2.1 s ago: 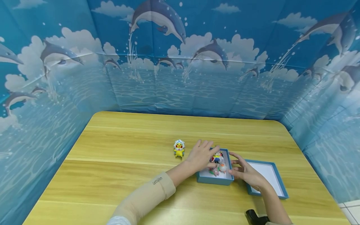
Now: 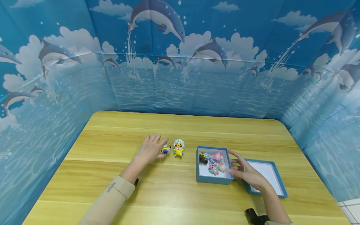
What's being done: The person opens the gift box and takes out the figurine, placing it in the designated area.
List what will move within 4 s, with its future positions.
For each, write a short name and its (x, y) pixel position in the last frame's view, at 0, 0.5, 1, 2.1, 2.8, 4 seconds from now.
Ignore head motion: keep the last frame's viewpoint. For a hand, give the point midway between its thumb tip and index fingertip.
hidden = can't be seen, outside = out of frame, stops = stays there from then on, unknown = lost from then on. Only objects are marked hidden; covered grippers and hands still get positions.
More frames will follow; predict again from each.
left hand: (173, 147) (171, 148) (172, 148) (171, 149) (171, 148) (202, 146)

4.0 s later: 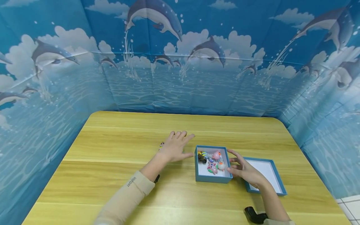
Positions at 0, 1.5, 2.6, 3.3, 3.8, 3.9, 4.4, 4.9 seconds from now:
left hand: (200, 145) (225, 156) (225, 155) (227, 158) (228, 156) stops

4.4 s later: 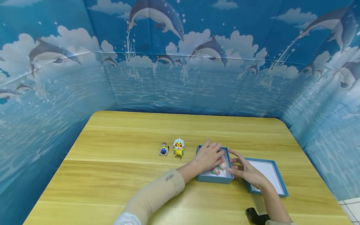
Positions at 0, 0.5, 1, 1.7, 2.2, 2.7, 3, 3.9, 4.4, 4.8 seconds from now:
pink duck figurine: (221, 157) (221, 157) (220, 157) (215, 154) (204, 151) (189, 149) (181, 148) (154, 147) (150, 150) (150, 150)
left hand: (228, 156) (228, 155) (227, 155) (223, 151) (211, 148) (196, 148) (185, 147) (160, 146) (156, 147) (155, 148)

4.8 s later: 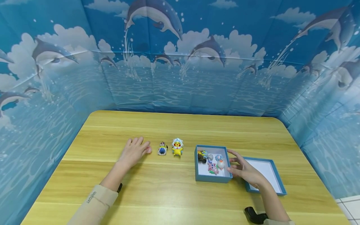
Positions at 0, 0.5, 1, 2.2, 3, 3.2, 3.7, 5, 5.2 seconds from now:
left hand: (154, 148) (153, 148) (153, 148) (180, 145) (212, 154) (215, 155) (224, 158) (229, 162) (229, 162)

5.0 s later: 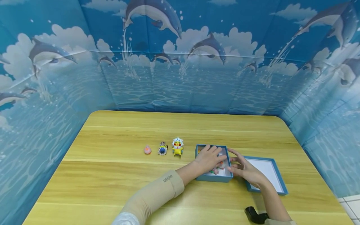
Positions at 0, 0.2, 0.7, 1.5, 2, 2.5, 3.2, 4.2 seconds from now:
white duck figurine: (222, 164) (222, 164) (222, 164) (220, 161) (211, 153) (193, 146) (166, 142) (136, 147)
left hand: (230, 162) (230, 161) (230, 161) (227, 158) (217, 150) (199, 143) (170, 140) (142, 145)

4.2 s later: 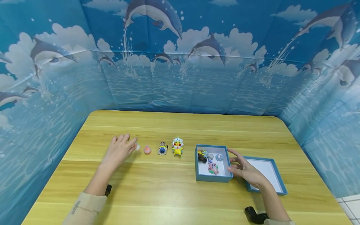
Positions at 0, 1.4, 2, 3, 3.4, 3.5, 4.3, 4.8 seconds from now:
left hand: (142, 145) (139, 148) (139, 148) (170, 144) (189, 147) (193, 148) (220, 162) (225, 167)

